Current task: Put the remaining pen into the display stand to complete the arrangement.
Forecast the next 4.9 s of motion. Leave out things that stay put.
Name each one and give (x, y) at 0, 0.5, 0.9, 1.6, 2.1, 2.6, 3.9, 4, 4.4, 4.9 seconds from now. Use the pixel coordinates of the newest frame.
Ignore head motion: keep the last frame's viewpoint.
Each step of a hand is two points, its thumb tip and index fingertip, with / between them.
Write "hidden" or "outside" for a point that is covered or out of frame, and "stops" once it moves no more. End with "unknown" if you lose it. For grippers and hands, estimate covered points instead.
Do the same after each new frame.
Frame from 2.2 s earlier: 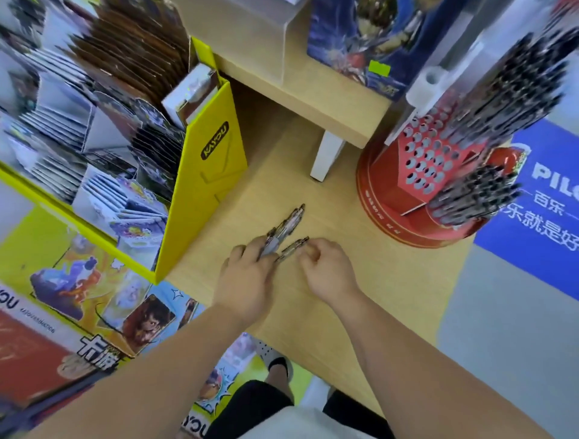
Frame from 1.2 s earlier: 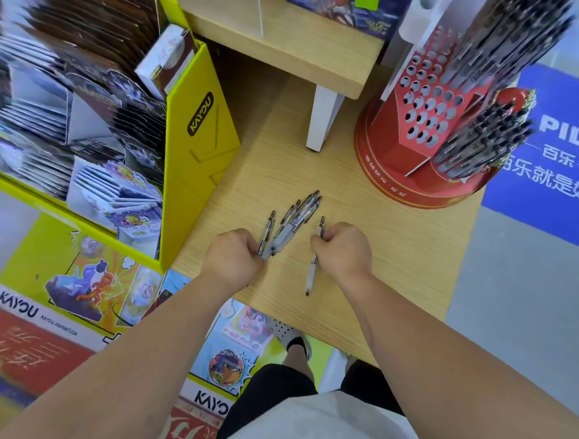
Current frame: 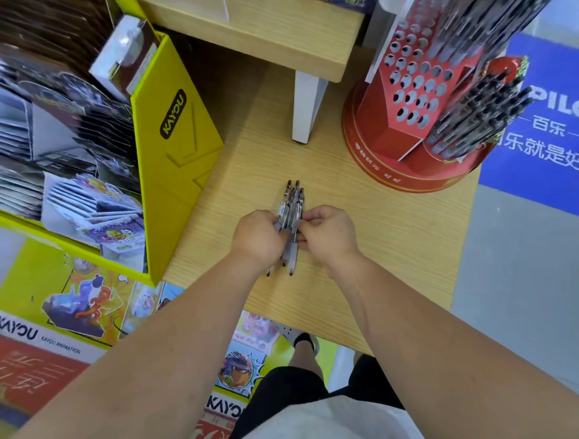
bunch of grey gel pens: (287, 224) (286, 245) (349, 250) outside outside outside (495, 45) (491, 51) (488, 50) (479, 67)
grey gel pen: (297, 233) (302, 252) (373, 247) outside outside outside outside outside outside outside
left hand: (284, 230)/(279, 239) (294, 255)/(287, 265) (361, 268)/(366, 262) outside outside outside (515, 28)/(490, 39) (509, 38)/(485, 44) (512, 26)/(476, 46) (483, 47)/(454, 50)
right hand: (296, 223)/(297, 220) (304, 241)/(306, 239) (375, 239)/(386, 236) outside outside outside outside outside outside outside

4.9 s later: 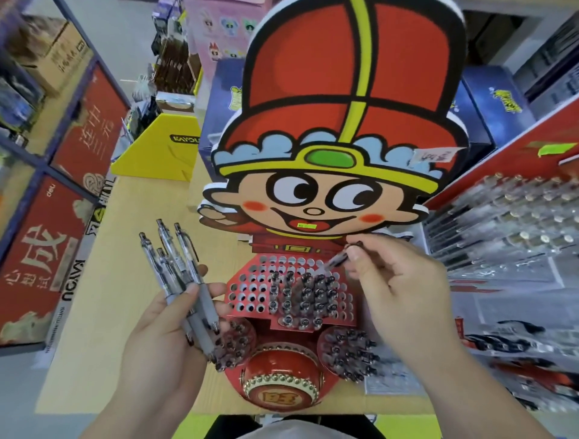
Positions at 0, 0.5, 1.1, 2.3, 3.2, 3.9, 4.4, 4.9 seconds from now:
bunch of grey gel pens: (183, 285) (188, 279) (192, 286) (227, 335) (205, 298) (205, 297) (206, 306) (226, 337)
grey gel pen: (333, 262) (323, 269) (327, 273) hidden hidden hidden hidden hidden
grey gel pen: hidden hidden hidden (262, 323) (313, 269) (305, 276) (302, 276) hidden
left hand: (195, 283)/(211, 273) (199, 276)/(214, 273) (203, 285)/(214, 274) (246, 356)/(255, 361) (226, 309)/(243, 291) (221, 310)/(240, 290) (224, 313)/(233, 301) (251, 360)/(273, 339)
right hand: (357, 248)/(346, 236) (340, 253)/(331, 247) (329, 264)/(323, 253) (285, 285)/(280, 275) (329, 247)/(320, 247) (304, 260)/(301, 254) (299, 261)/(301, 259) (295, 275)/(281, 265)

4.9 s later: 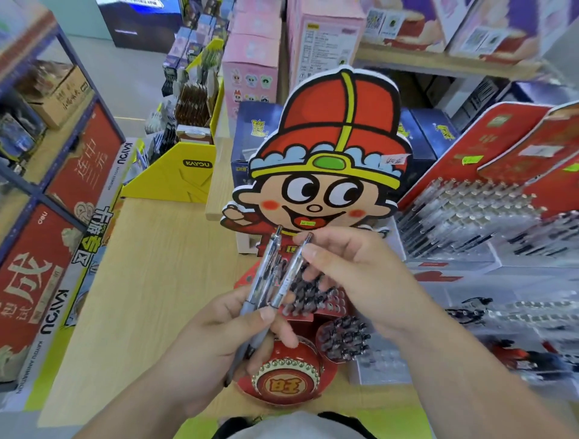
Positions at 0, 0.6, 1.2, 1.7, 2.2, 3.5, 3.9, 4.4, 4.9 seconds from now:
bunch of grey gel pens: (256, 297) (223, 292) (222, 287) (225, 291) (226, 292) (215, 261) (216, 270) (227, 272) (229, 265)
grey gel pen: (284, 285) (329, 231) (306, 250) (303, 257) (300, 264) hidden hidden hidden hidden
grey gel pen: hidden hidden hidden hidden hidden (304, 235) (291, 253) (287, 262) (287, 267)
left hand: (277, 309)/(290, 300) (233, 277)/(255, 279) (231, 272)/(252, 275) (233, 278)/(253, 279) (234, 280)/(253, 280) (224, 278)/(237, 286) (209, 276)/(234, 288) (222, 281)/(242, 291) (227, 263)/(237, 272)
right hand: (306, 251)/(295, 244) (356, 216)/(354, 198) (315, 241)/(300, 233) (311, 248)/(295, 242) (306, 255)/(290, 249) (340, 215)/(334, 207) (301, 240)/(297, 235) (288, 253)/(287, 250) (289, 257)/(289, 254)

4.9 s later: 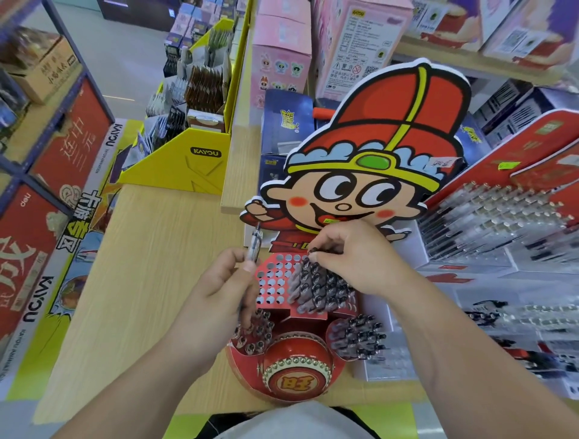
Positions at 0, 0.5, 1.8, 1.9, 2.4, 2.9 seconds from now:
bunch of grey gel pens: (251, 262) (262, 258) (293, 266) (295, 266) hidden hidden
left hand: (249, 261)/(260, 271) (263, 254)/(266, 257) (284, 262)/(286, 272) (282, 259)/(296, 269) (315, 257)/(311, 250) (304, 252)/(303, 249)
right hand: (308, 255)/(308, 252) (335, 261)/(328, 243) (342, 269)/(341, 248) (345, 269)/(341, 249) (345, 253)/(338, 247) (351, 249)/(339, 249)

